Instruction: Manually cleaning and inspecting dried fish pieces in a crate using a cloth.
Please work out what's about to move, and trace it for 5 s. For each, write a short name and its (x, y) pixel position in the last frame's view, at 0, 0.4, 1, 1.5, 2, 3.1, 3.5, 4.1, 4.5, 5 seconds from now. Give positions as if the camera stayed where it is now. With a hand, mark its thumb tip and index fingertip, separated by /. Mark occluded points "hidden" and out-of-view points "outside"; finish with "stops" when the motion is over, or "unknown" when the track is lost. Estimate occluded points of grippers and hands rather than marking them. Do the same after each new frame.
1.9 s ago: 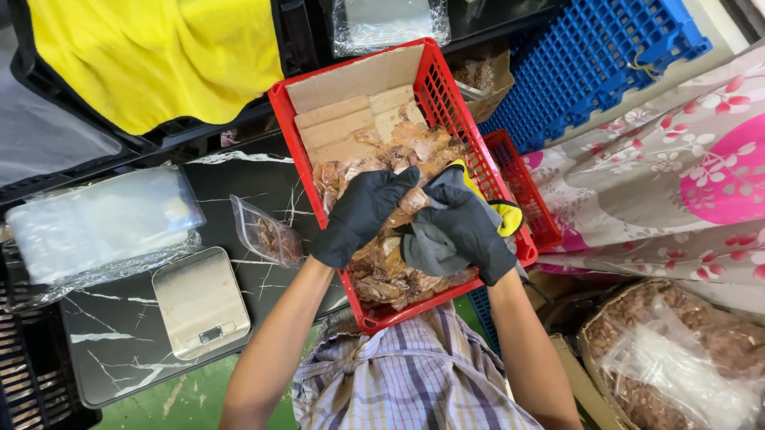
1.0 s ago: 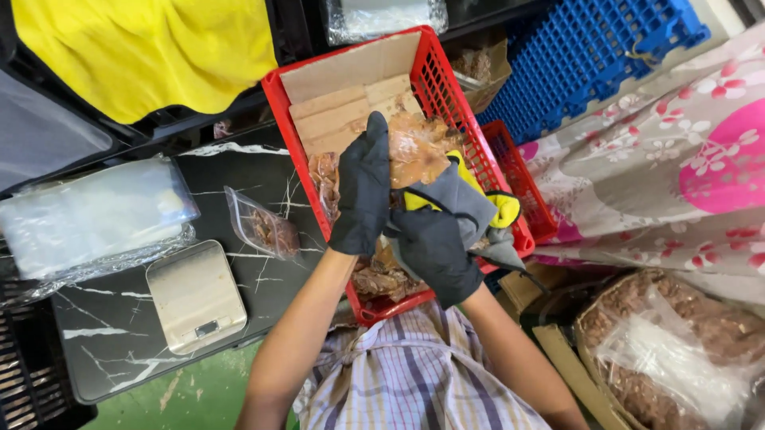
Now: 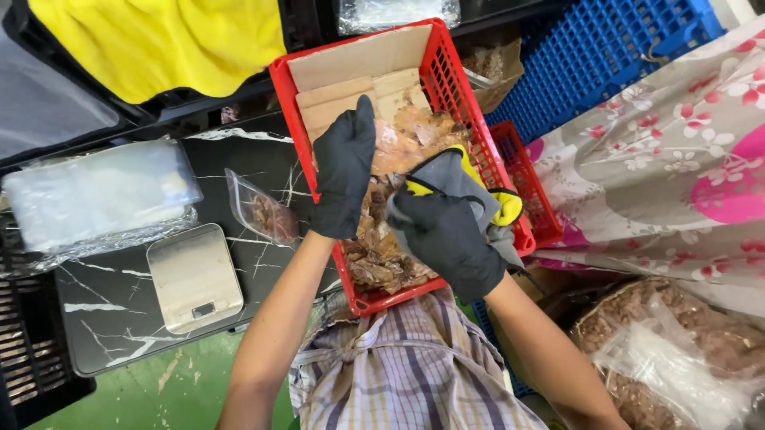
gray and yellow cloth: (461, 197) (475, 206) (463, 209) (462, 196) (452, 205) (455, 206) (457, 203) (454, 206) (441, 209) (468, 203)
dried fish piece: (388, 150) (427, 172) hidden hidden hidden hidden hidden hidden hidden hidden
dried fish piece: hidden hidden hidden (431, 116) (431, 145) (429, 168) (437, 177) (414, 181) (379, 155) (423, 186)
left hand: (372, 110)/(373, 132) (431, 157)/(427, 157) (521, 80)/(504, 92) (433, 95)/(427, 90) (424, 147)/(424, 116) (411, 165)/(402, 163) (407, 172)/(398, 167) (415, 155)/(416, 170) (367, 156)/(367, 165) (410, 206)/(415, 194)
right hand: (401, 221)/(392, 199) (424, 149)/(429, 139) (478, 147)/(490, 133) (470, 149)/(495, 128) (447, 149)/(440, 121) (419, 182)/(420, 185) (413, 168)/(414, 156) (427, 162)/(433, 156) (440, 153)/(449, 150) (420, 129)/(429, 136)

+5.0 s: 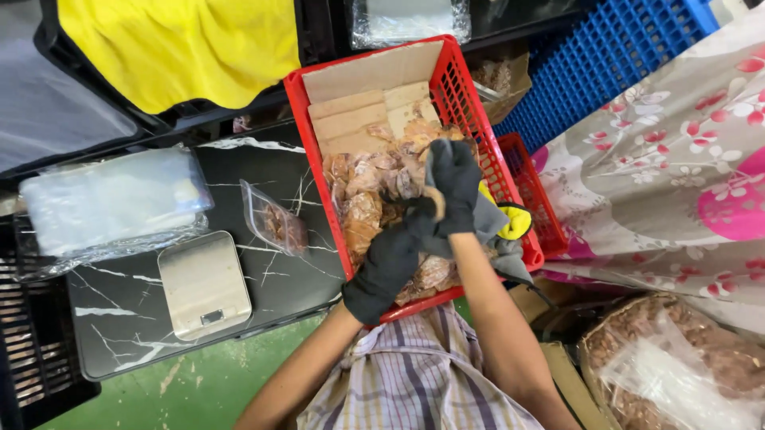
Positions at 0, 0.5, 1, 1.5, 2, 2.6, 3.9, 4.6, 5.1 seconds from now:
gray and yellow cloth: (478, 217) (457, 220) (462, 219) (463, 232) (470, 222) (461, 220) (473, 215) (482, 210) (476, 229)
dried fish piece: (435, 201) (423, 187) (421, 157) hidden hidden hidden hidden hidden hidden
dried fish piece: hidden hidden hidden hidden hidden (415, 172) (440, 207) (461, 212) (466, 197)
left hand: (422, 221)/(428, 209) (387, 203)/(382, 156) (415, 152)/(415, 141) (500, 77)/(494, 98) (442, 144)/(427, 144) (409, 162)/(408, 160) (434, 213)/(429, 189) (451, 214)/(455, 190) (473, 200)/(462, 180)
right hand: (433, 144)/(441, 152) (425, 185)/(438, 157) (454, 181)/(451, 178) (489, 218)/(486, 203) (481, 180)/(476, 179) (423, 185)/(448, 163) (447, 197)/(467, 168) (505, 142)/(502, 148) (466, 194)/(478, 179)

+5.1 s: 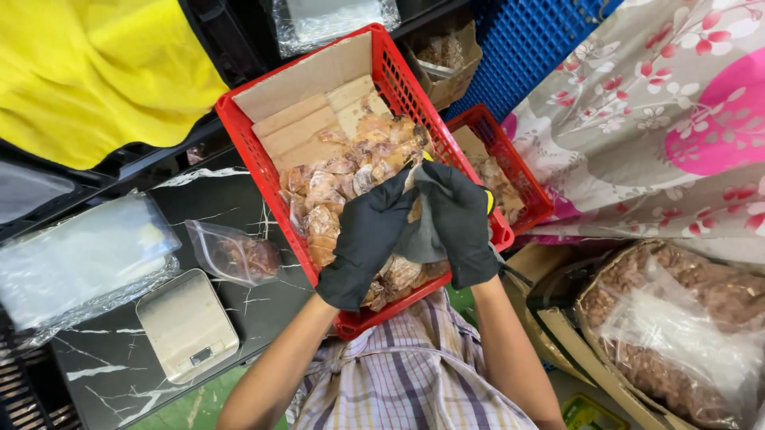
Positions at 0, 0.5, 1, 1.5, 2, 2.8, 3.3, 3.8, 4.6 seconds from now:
gray and yellow cloth: (430, 221) (424, 220) (433, 224) (459, 222) (435, 220) (422, 223) stops
dried fish piece: hidden hidden hidden hidden hidden (399, 168) (398, 195) (389, 195) (391, 248)
left hand: (420, 193)/(407, 174) (409, 199)/(402, 174) (423, 194)/(419, 166) (390, 95)/(386, 92) (375, 116)/(364, 108) (392, 186)/(395, 158) (392, 178)/(390, 175) (377, 179)/(374, 171) (367, 251)/(380, 237)
right hand: (414, 188)/(422, 171) (420, 182)/(413, 171) (442, 187)/(446, 178) (505, 208)/(518, 201) (478, 196)/(476, 192) (405, 193)/(410, 172) (397, 204)/(401, 187) (379, 219)/(378, 208) (392, 231)/(380, 217)

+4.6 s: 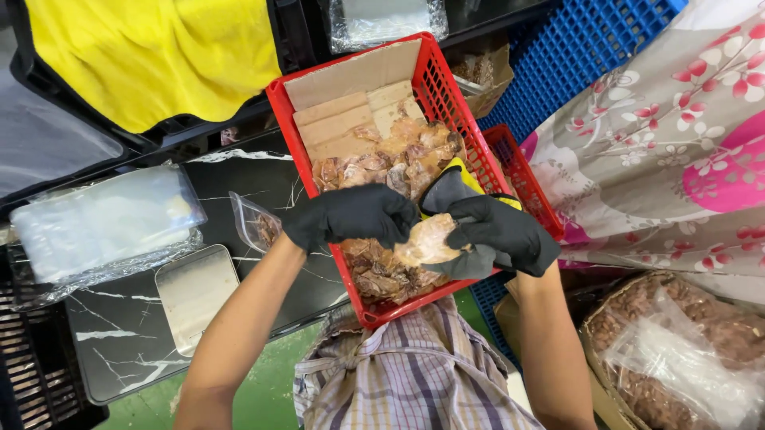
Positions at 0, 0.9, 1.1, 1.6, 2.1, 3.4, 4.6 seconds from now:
gray and yellow cloth: (466, 221) (472, 213) (471, 215) (477, 212) stops
dried fish piece: (428, 240) (397, 176) (393, 179) (389, 185) (388, 172) (398, 155) (394, 165)
left hand: (404, 241)/(416, 230) (405, 189)/(412, 202) (407, 188)/(408, 193) (398, 201)/(404, 208) (397, 189)/(403, 197) (409, 189)/(397, 165) (393, 190)/(393, 191)
right hand: (433, 223)/(421, 210) (415, 200)/(418, 173) (424, 196)/(429, 171) (408, 193)/(411, 188) (401, 195)/(401, 187) (402, 172)/(409, 168) (397, 173)/(399, 160)

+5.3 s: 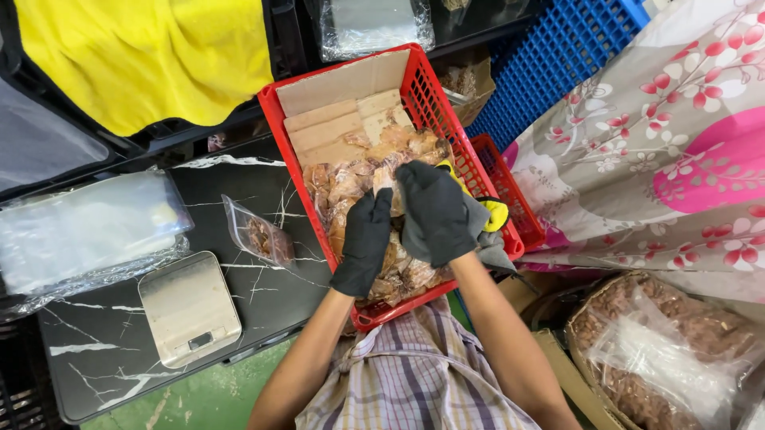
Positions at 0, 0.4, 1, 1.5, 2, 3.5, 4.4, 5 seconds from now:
gray and yellow cloth: (466, 217) (466, 215) (466, 216) (452, 211) (457, 214) (492, 219) (465, 213) (447, 229)
dried fish piece: (386, 184) (383, 175) (389, 185) (388, 176) (405, 178) hidden hidden hidden
left hand: (385, 188)/(387, 195) (387, 181)/(390, 186) (398, 195)/(400, 201) (386, 178)/(375, 175) (397, 186)/(392, 181) (416, 162)/(405, 156) (385, 154)/(368, 160) (399, 165)/(395, 135)
right hand: (405, 173)/(405, 171) (396, 179)/(399, 171) (393, 176)/(399, 161) (395, 216)/(397, 202) (405, 202)/(408, 197) (551, 178)/(538, 173) (383, 190)/(384, 178) (407, 182)/(412, 164)

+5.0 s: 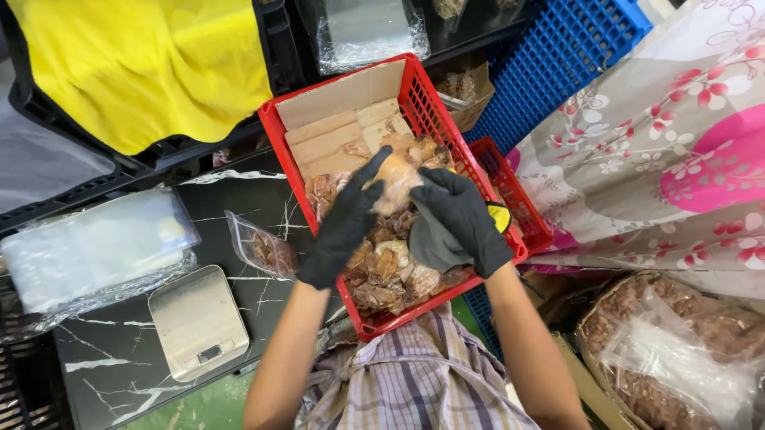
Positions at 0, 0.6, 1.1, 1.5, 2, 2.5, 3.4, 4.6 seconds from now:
gray and yellow cloth: (448, 234) (473, 219) (469, 221) (464, 220) (468, 219) (465, 219) (448, 225) (468, 219)
left hand: (398, 173)/(393, 144) (397, 168)/(399, 160) (390, 172)/(391, 163) (390, 184)/(391, 171) (388, 188)/(389, 174) (393, 180)/(393, 169) (390, 165)/(389, 156) (379, 168)/(373, 164)
right hand: (407, 189)/(412, 171) (391, 192)/(393, 187) (386, 194)/(389, 193) (386, 185)/(388, 182) (384, 188)/(387, 183) (396, 198)/(395, 185) (416, 166)/(411, 169) (399, 194)/(392, 182)

